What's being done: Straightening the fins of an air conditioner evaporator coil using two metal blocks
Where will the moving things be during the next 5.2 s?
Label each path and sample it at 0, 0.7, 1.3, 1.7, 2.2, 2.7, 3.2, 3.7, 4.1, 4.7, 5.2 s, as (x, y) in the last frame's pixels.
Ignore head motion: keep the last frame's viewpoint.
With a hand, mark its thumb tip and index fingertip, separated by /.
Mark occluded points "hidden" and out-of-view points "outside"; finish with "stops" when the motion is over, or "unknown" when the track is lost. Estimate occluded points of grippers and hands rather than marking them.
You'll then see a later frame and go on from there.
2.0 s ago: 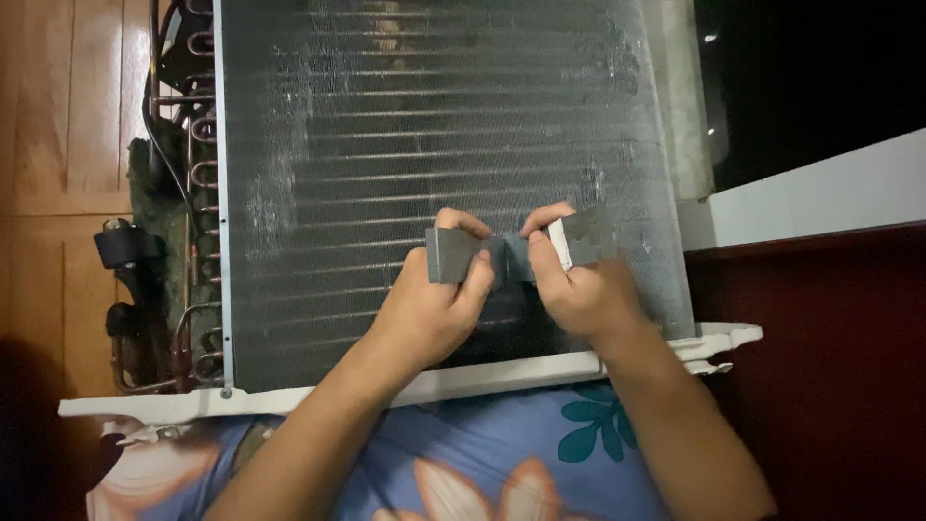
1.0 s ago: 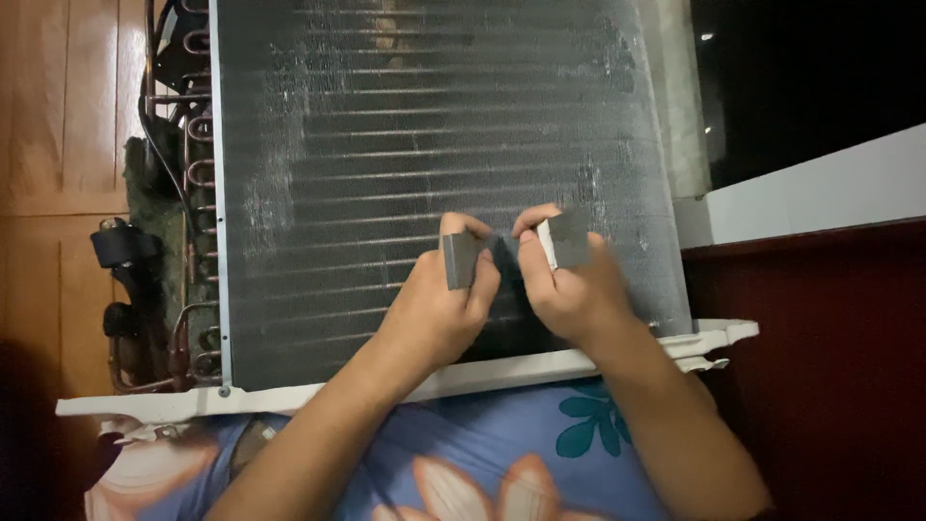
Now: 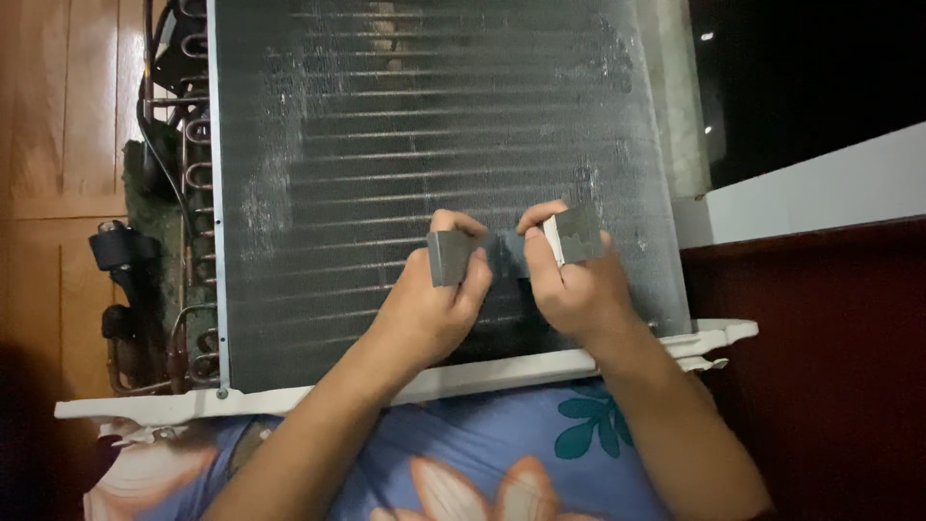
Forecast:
left hand: (478, 250)/(481, 234) (472, 247)/(477, 231) (477, 254)/(482, 238) (480, 253)/(487, 239) (461, 238)/(465, 220) (479, 253)/(487, 236) (482, 256)/(487, 238) stops
right hand: (535, 235)/(524, 234) (542, 232)/(527, 233) (539, 235)/(524, 236) (533, 236)/(521, 237) (571, 214)/(555, 219) (538, 238)/(523, 239) (539, 234)/(524, 235) (539, 235)/(523, 233) (535, 244)/(518, 244) (540, 232)/(526, 232) (538, 236)/(524, 236)

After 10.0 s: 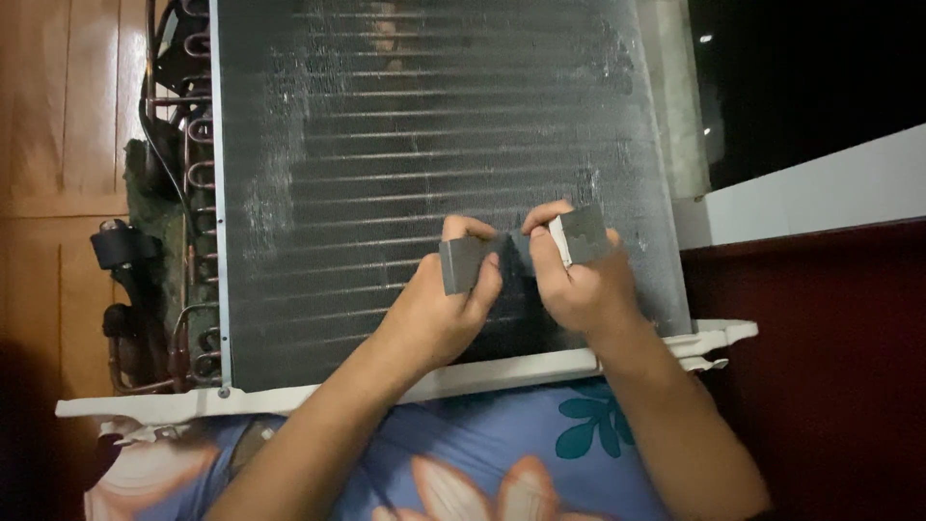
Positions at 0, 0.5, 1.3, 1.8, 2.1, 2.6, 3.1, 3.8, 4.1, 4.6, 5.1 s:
right hand: (540, 232)/(528, 235) (542, 233)/(523, 234) (568, 218)/(548, 216) (547, 235)/(532, 237) (546, 231)/(529, 232) (541, 236)/(528, 235) (567, 214)/(548, 221) (543, 234)/(527, 236) (540, 236)/(522, 238) (547, 230)/(534, 233) (545, 234)/(530, 237)

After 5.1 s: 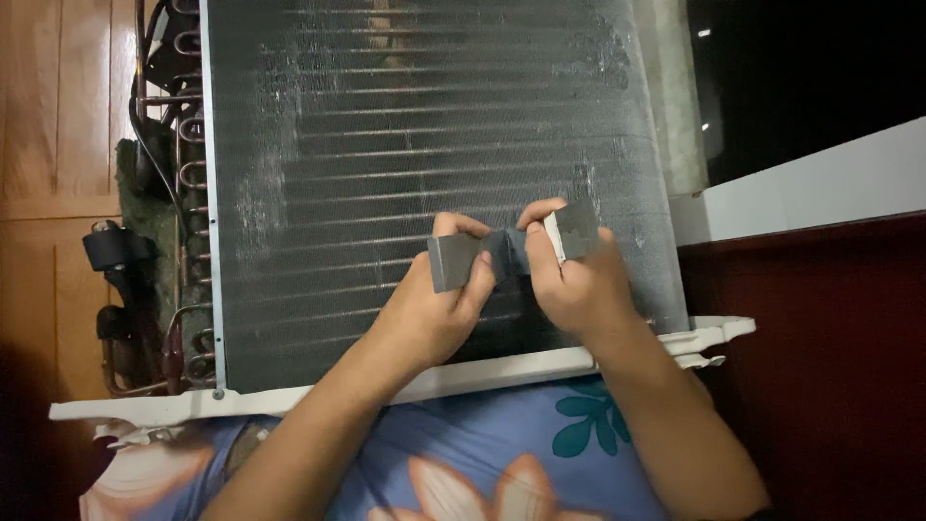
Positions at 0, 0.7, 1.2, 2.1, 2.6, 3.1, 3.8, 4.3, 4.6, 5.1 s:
bent grey metal strip: (508, 253) (516, 236) (509, 248) (511, 252) (512, 240) (510, 250) (511, 252) (515, 233) (518, 243) (516, 247)
left hand: (482, 256)/(486, 236) (460, 235)/(464, 212) (484, 251)/(484, 231) (483, 258)/(488, 237) (472, 247)/(475, 226) (479, 252)/(481, 232) (486, 257)/(488, 239) (470, 239)/(473, 219) (482, 250)/(484, 229) (488, 255)/(492, 237)
right hand: (541, 229)/(526, 232) (566, 209)/(551, 216) (543, 228)/(530, 231) (543, 230)/(531, 230) (561, 214)/(542, 213) (544, 226)/(531, 227) (538, 233)/(525, 234) (566, 207)/(547, 212) (557, 220)/(543, 223) (541, 226)/(531, 228)

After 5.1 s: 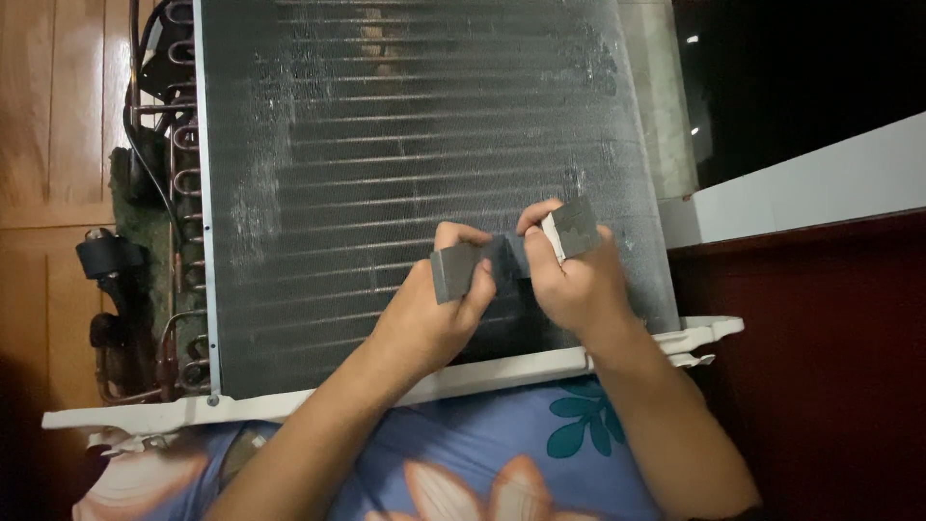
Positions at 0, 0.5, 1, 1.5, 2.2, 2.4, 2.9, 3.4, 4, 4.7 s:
left hand: (481, 264)/(484, 246) (481, 265)/(484, 247) (475, 257)/(476, 235) (484, 267)/(485, 244) (483, 268)/(485, 246) (486, 267)/(487, 244) (482, 266)/(486, 246) (485, 267)/(485, 246) (484, 265)/(485, 245) (464, 258)/(465, 235)
right hand: (533, 234)/(523, 237) (531, 236)/(518, 237) (550, 225)/(533, 230) (537, 234)/(526, 235) (531, 237)/(521, 238) (534, 233)/(519, 232) (535, 232)/(524, 235) (533, 232)/(524, 236) (537, 237)/(525, 237) (547, 228)/(529, 231)

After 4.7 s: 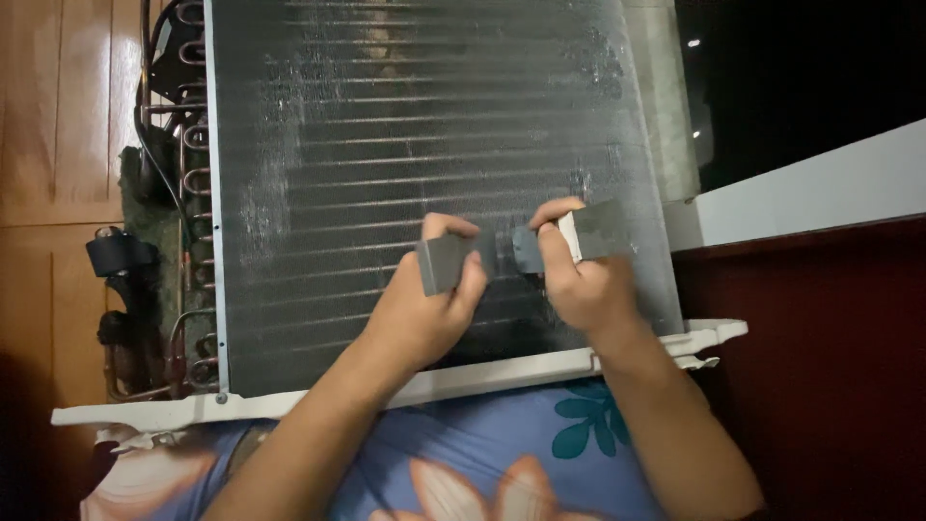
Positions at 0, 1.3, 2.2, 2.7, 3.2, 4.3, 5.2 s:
right hand: (553, 231)/(535, 233) (552, 227)/(540, 228) (537, 241)/(522, 241) (534, 240)/(523, 238) (529, 240)/(517, 239) (531, 244)/(518, 242) (541, 236)/(532, 237)

